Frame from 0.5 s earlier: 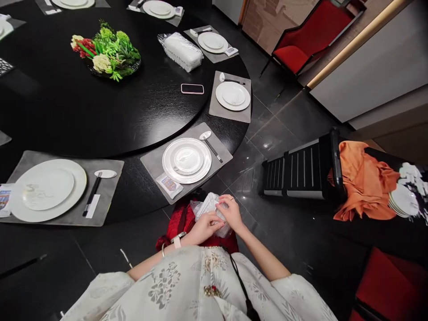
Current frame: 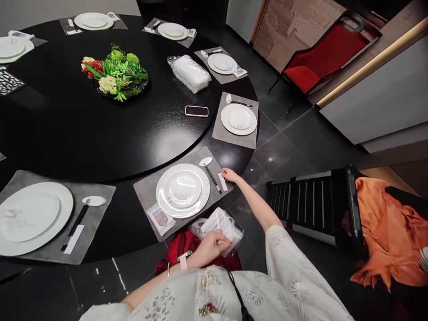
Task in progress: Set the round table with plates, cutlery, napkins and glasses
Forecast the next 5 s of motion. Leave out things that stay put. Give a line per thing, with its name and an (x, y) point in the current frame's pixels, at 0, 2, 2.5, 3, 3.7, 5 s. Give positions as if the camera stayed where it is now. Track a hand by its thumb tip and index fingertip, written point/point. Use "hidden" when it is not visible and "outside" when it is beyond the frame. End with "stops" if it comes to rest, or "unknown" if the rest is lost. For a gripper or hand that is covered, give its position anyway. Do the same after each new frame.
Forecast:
small clear bag of white packets: (221, 230) (282, 155) (267, 165) (269, 155) (285, 132) hidden
left hand: (230, 242)/(230, 247) (286, 150)/(286, 152) (275, 162)/(276, 165) (281, 154)/(282, 156) (299, 130)/(298, 132) unknown
right hand: (223, 175)/(223, 175) (291, 163)/(294, 169) (259, 136)/(262, 136) (268, 132)/(267, 135) (284, 127)/(284, 128) (214, 78)/(210, 76)

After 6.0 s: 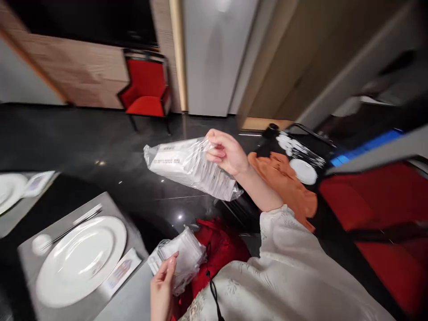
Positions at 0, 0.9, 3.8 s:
small clear bag of white packets: (178, 259) (282, 197) hidden
large plastic pack of wet wipes: (193, 166) (304, 169) hidden
left hand: (176, 260)/(180, 253) (265, 204)/(260, 201) unknown
right hand: (210, 139)/(217, 143) (280, 190)/(273, 176) unknown

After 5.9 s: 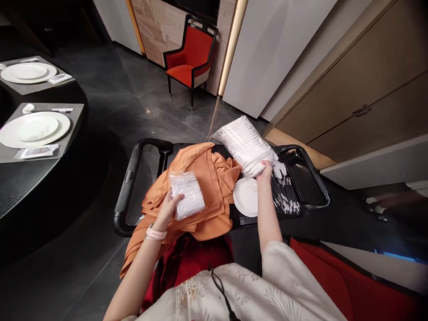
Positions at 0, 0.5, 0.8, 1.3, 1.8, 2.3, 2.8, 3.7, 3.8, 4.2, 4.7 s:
small clear bag of white packets: (187, 195) (186, 198) (223, 178) (251, 169) stops
large plastic pack of wet wipes: (245, 145) (236, 149) (231, 150) stops
bunch of orange cloth napkins: (199, 192) (199, 192) (199, 192) (196, 186) (181, 198) (165, 204) (154, 202) stops
left hand: (184, 195)/(181, 187) (184, 197)/(180, 187) (221, 177)/(218, 165) (181, 176)/(179, 173) (173, 164)/(176, 168) (160, 171)/(165, 169) (149, 179)/(155, 175) (157, 187)/(163, 183) (152, 185)/(160, 176) (164, 192)/(168, 189) (162, 191)/(168, 188)

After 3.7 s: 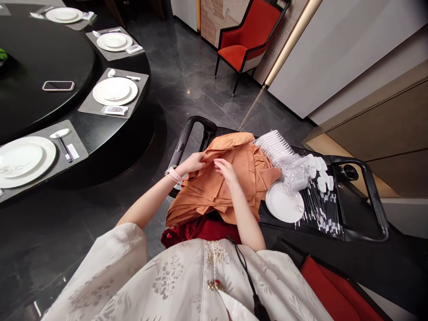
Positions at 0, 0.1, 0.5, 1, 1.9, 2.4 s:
bunch of orange cloth napkins: (217, 177) (217, 176) (220, 175) (222, 175) (228, 174) (241, 180)
left hand: (205, 164)/(209, 162) (201, 161)/(208, 155) (210, 171)/(213, 169) (209, 169)/(214, 167) (216, 168)/(220, 169) unknown
right hand: (216, 164)/(216, 163) (219, 166)/(221, 165) (217, 164)/(216, 165) (217, 166)/(216, 167) (243, 190)/(247, 190) (233, 162)/(230, 162)

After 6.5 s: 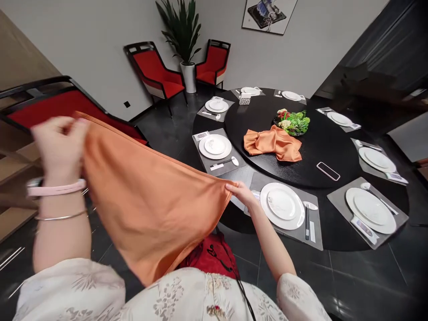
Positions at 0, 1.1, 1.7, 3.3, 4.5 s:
single orange cloth napkin: (154, 201) (189, 211) (176, 203) (174, 245) (179, 241)
left hand: (103, 126)/(109, 129) (177, 192)/(174, 192) (148, 220)/(151, 223) (153, 246)/(157, 241) (157, 251)/(170, 243)
right hand: (227, 186)/(224, 189) (211, 208)/(211, 213) (201, 223)/(200, 226) (194, 259)/(199, 261) unknown

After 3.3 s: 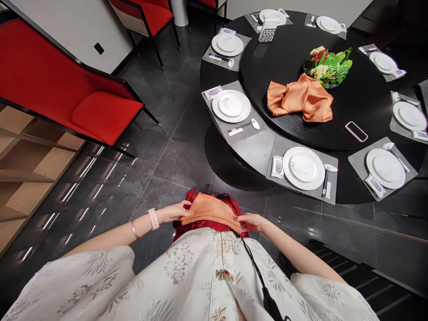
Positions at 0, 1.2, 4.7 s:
single orange cloth napkin: (211, 211) (219, 209) (218, 200)
left hand: (194, 215)/(194, 208) (200, 219)/(209, 211) (215, 197)/(222, 197)

